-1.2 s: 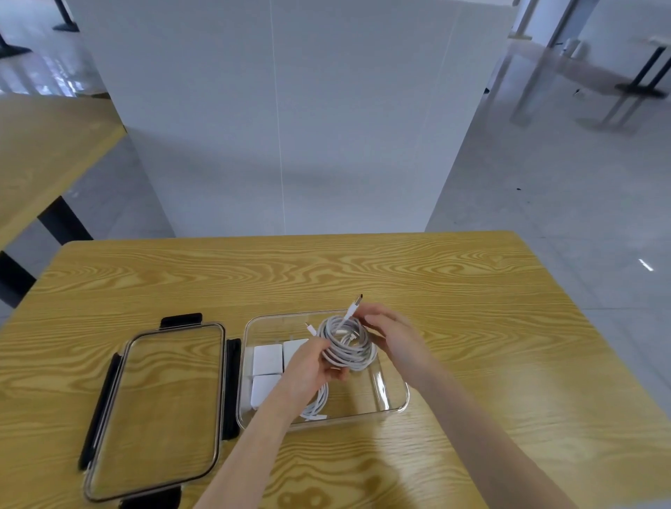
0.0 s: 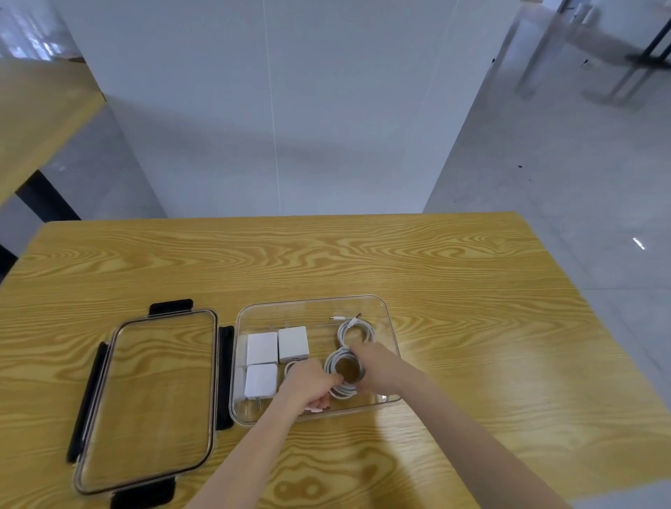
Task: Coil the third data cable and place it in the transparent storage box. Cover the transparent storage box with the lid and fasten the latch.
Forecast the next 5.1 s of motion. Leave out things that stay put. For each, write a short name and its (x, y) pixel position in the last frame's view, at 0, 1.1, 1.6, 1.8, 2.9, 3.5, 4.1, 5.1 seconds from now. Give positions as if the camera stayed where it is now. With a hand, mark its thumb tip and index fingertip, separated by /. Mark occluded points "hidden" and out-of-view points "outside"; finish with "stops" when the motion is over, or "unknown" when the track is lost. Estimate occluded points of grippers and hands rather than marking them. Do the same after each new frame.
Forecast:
transparent lid with black latches: (150, 399) (150, 399) (158, 393) (155, 394) (202, 330) (290, 296) (319, 337) (318, 349)
left hand: (340, 376)/(328, 400) (218, 337)/(224, 329) (106, 423)/(87, 409) (92, 431)/(79, 419) (201, 369)/(222, 342) (205, 324)/(225, 319) (247, 351)/(248, 351) (231, 354)/(233, 381)
right hand: (357, 392)/(357, 368) (305, 335)/(303, 341) (174, 417)/(201, 382) (181, 425)/(211, 379) (272, 253)/(265, 276) (371, 298)/(382, 288) (402, 325)/(397, 326) (400, 333)/(395, 344)

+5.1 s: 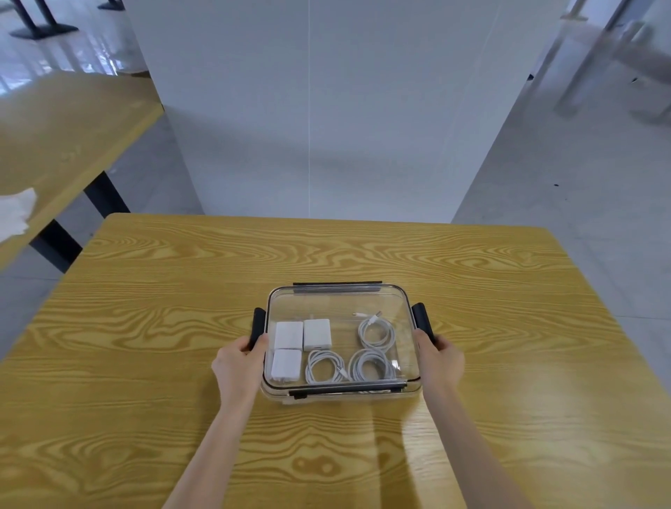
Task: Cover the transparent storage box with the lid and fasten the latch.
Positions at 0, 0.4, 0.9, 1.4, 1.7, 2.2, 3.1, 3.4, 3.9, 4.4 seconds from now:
left hand: (263, 335)/(264, 357) (262, 333)/(266, 354) (259, 333)/(262, 357) (256, 334)/(258, 356) (255, 334)/(255, 356) (259, 337)/(260, 357) (262, 329)/(264, 330) (259, 329)/(263, 334) (349, 371)/(342, 341) (357, 408)/(350, 351)
right hand: (419, 330)/(413, 340) (421, 331)/(427, 323) (365, 276)/(372, 298) (363, 273)/(355, 272) (362, 273)/(353, 273) (373, 277)/(366, 273) (412, 328)/(404, 348) (412, 328)/(402, 351) (367, 300)/(366, 280) (347, 293)/(345, 284)

